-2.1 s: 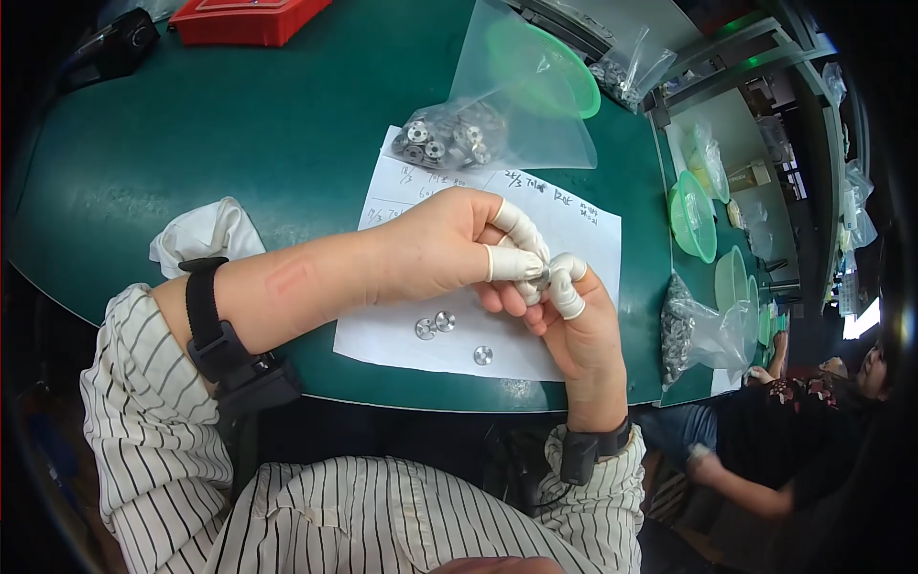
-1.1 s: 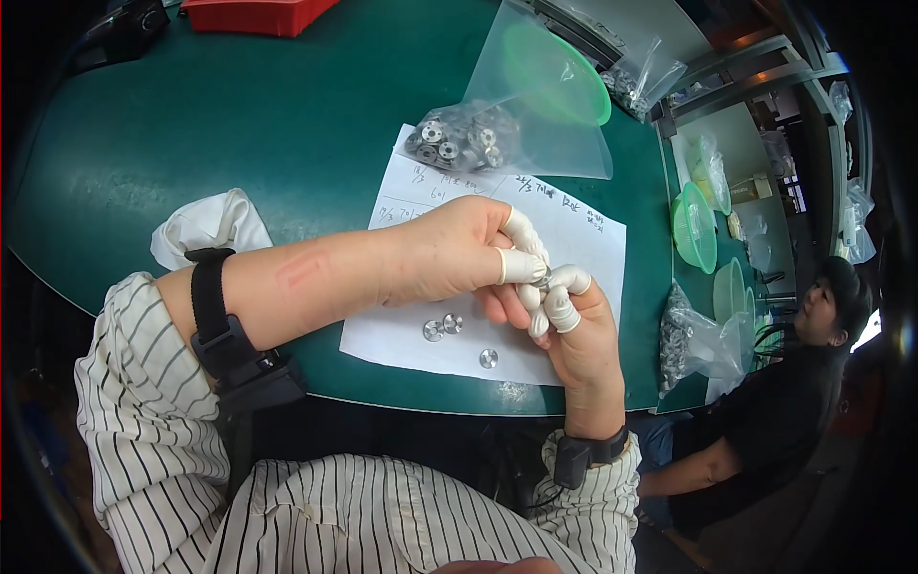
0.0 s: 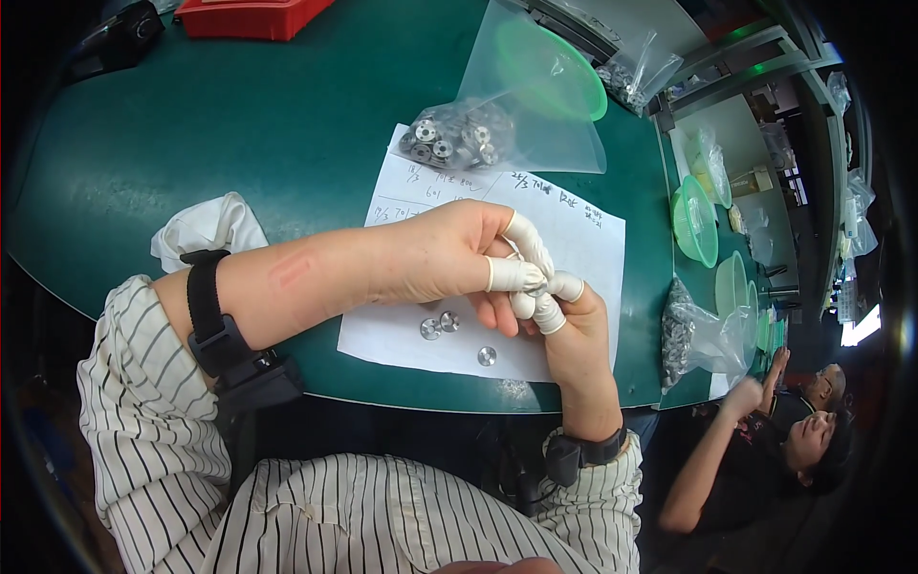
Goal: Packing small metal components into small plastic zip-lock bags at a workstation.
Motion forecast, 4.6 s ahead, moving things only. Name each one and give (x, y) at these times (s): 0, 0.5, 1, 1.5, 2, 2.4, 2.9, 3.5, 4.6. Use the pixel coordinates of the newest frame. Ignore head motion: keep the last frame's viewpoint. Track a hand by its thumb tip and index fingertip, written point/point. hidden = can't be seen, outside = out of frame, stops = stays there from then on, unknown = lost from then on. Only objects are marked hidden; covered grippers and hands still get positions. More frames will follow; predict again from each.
small round metal disc: (541, 288) (530, 306) (527, 307) (522, 265) (529, 265) (533, 269) (537, 278) hidden (518, 218)
left hand: (538, 276)/(540, 279) (526, 301)/(532, 301) (525, 297)/(531, 299) (521, 254)/(524, 257) (523, 265)/(520, 261) (526, 295)/(519, 285) (523, 306)/(517, 297) (515, 299)/(518, 271) (497, 225)/(510, 200)
right hand: (529, 296)/(522, 290) (516, 302)/(509, 289) (517, 298)/(509, 286) (518, 280)/(506, 273) unknown

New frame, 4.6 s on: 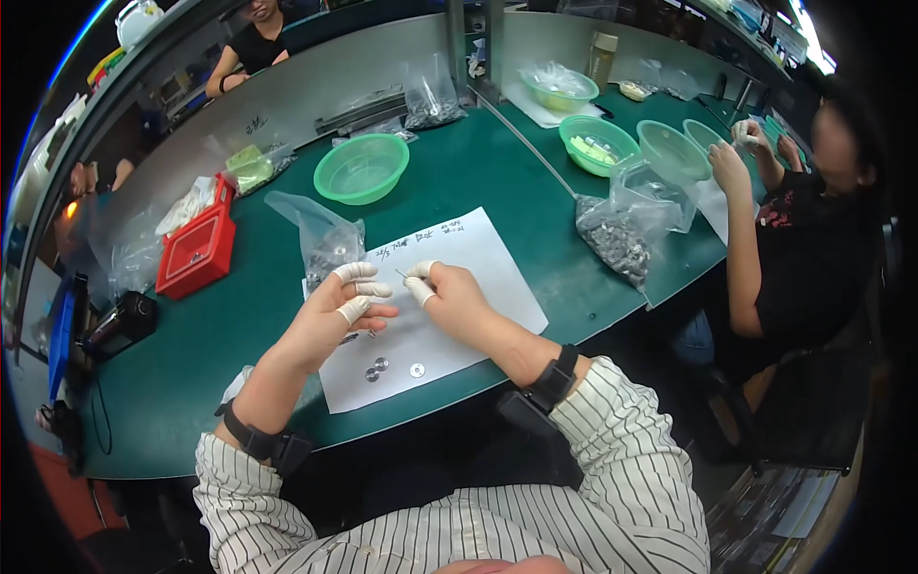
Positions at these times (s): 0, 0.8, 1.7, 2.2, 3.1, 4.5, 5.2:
small round metal disc: (402, 274) hidden hidden (417, 324) stops
small round metal disc: (380, 364) hidden hidden (393, 341) hidden hidden hidden
left hand: (368, 294)/(375, 272) (634, 153)/(628, 138) (396, 356)/(398, 340) (405, 337)/(401, 328) stops
right hand: (412, 280)/(410, 277) (398, 294)/(388, 286) (416, 288)/(410, 284) (424, 309)/(420, 306) (421, 310)/(420, 306) (415, 309)/(413, 307) (409, 317)/(408, 312)

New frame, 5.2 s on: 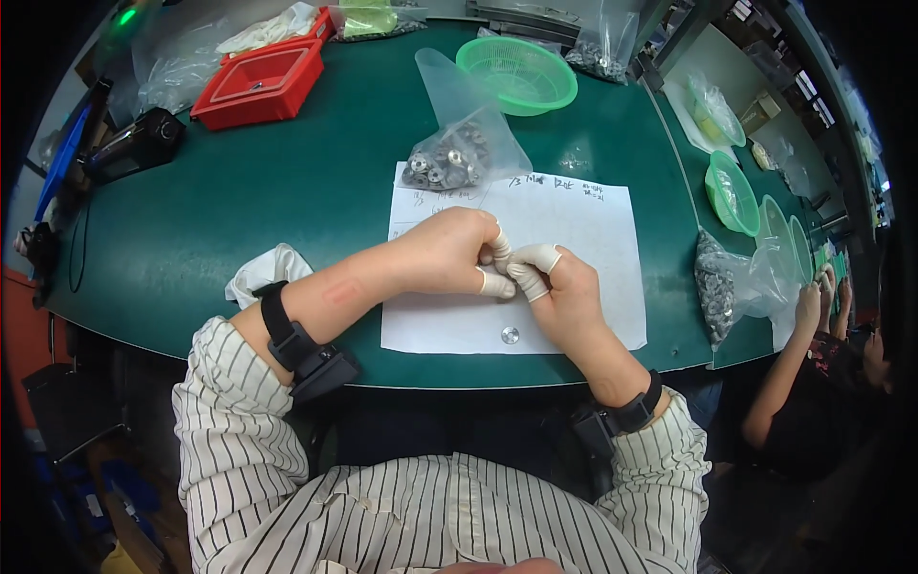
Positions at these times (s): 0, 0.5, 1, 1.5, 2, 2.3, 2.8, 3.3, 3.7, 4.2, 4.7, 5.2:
small round metal disc: (511, 283) (510, 282) (508, 282) (507, 281) (505, 281) (518, 284) (574, 262) (578, 262) (560, 267) (536, 274) (513, 280) (517, 275)
left hand: (499, 286)/(497, 268) (501, 290)/(506, 249) (498, 290)/(503, 249) (497, 292)/(502, 252) (492, 285)/(497, 257) (498, 282)/(498, 266) (503, 273)/(503, 263) (505, 273)/(505, 262) (506, 290)/(505, 264) (503, 286)/(500, 255) (499, 286)/(498, 262) (502, 282)/(505, 268)
right hand: (514, 267)/(515, 260) (523, 260)/(522, 256) (506, 271)/(506, 267) (507, 271)/(509, 265) (512, 264)/(506, 257) (532, 257)/(524, 252) (595, 227)/(578, 224) (596, 224)/(580, 222) (525, 272)/(525, 261) (517, 265)/(513, 260) (516, 261)/(513, 252) (528, 259)/(527, 252)

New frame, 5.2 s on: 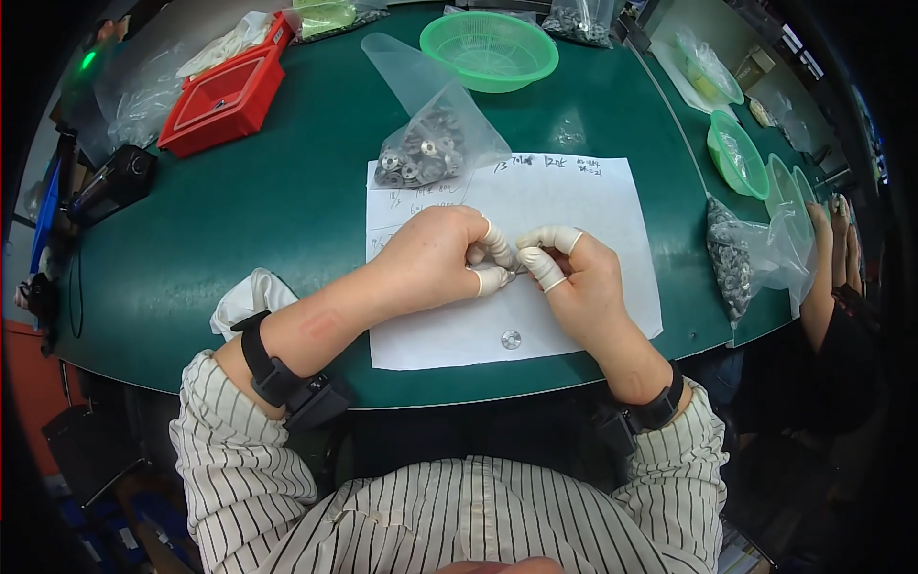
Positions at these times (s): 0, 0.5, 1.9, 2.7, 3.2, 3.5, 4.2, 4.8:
left hand: (499, 277)/(501, 262) (499, 274)/(497, 259) (494, 270)/(498, 255) (493, 260)/(498, 249) (486, 260)/(496, 250) (497, 267)/(497, 255) (496, 268)/(494, 257) (486, 263)/(496, 254)
right hand: (526, 250)/(524, 242) (514, 266)/(516, 259) (528, 253)/(526, 246) (525, 253)/(524, 245) (505, 265)/(506, 257) (530, 248)/(529, 239) (524, 255)/(520, 249) (510, 267)/(508, 259)

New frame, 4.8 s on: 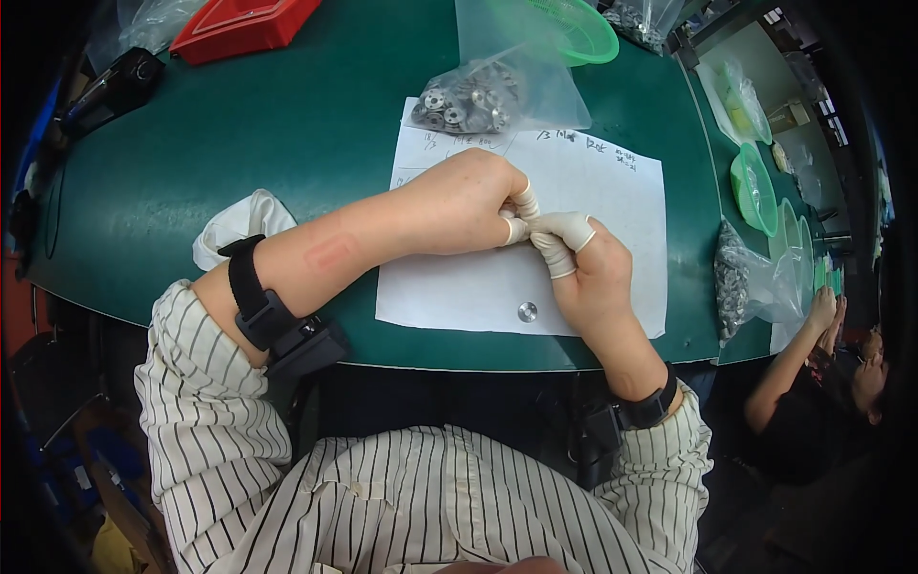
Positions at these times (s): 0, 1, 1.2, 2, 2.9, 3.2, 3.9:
small round metal disc: hidden (624, 198) (633, 196) (633, 196) (583, 223) (581, 227) (577, 218)
left hand: (510, 229)/(520, 222) (530, 229)/(530, 222) (529, 228)/(528, 220) (533, 226)/(537, 209) (565, 245)/(570, 224) (566, 231)/(574, 219) (575, 206)/(576, 205)
right hand: (535, 238)/(535, 230) (645, 193)/(629, 181) (655, 193)/(641, 184) (658, 191)/(642, 190) (605, 206)/(591, 195) (594, 211)/(575, 208) (593, 205)/(570, 215)

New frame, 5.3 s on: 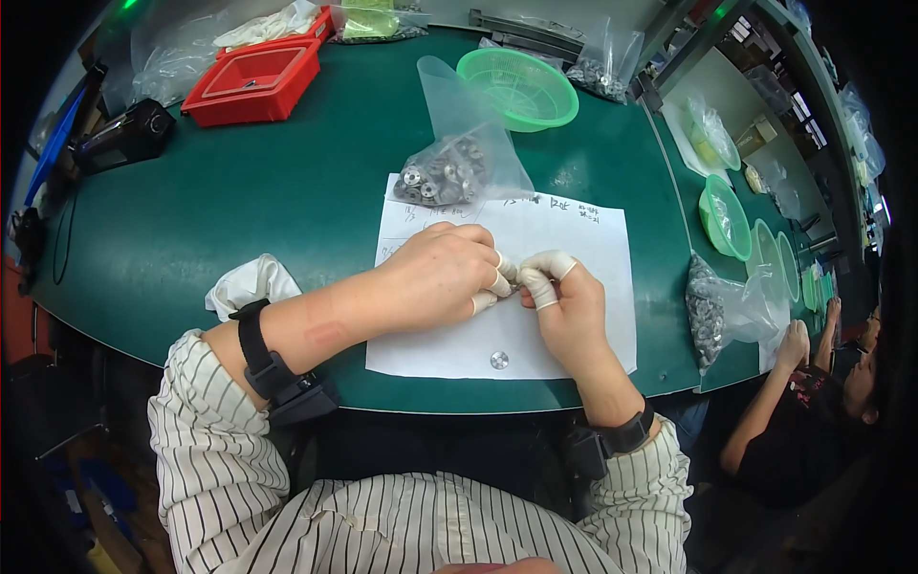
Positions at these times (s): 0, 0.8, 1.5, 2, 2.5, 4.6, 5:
small round metal disc: (515, 286) (506, 292) (498, 297) (496, 299) (503, 307) stops
left hand: (488, 301)/(501, 293) (485, 279)/(494, 272) (484, 305)/(482, 285) (483, 297)/(484, 283) (493, 310)/(490, 289) (489, 312)/(479, 287) (490, 314)/(477, 288)
right hand: (521, 277)/(524, 275) (549, 260)/(547, 252) (516, 280)/(514, 278) (500, 295)/(502, 288) (531, 279)/(528, 273) (505, 285)/(508, 281) (502, 289)/(506, 282)

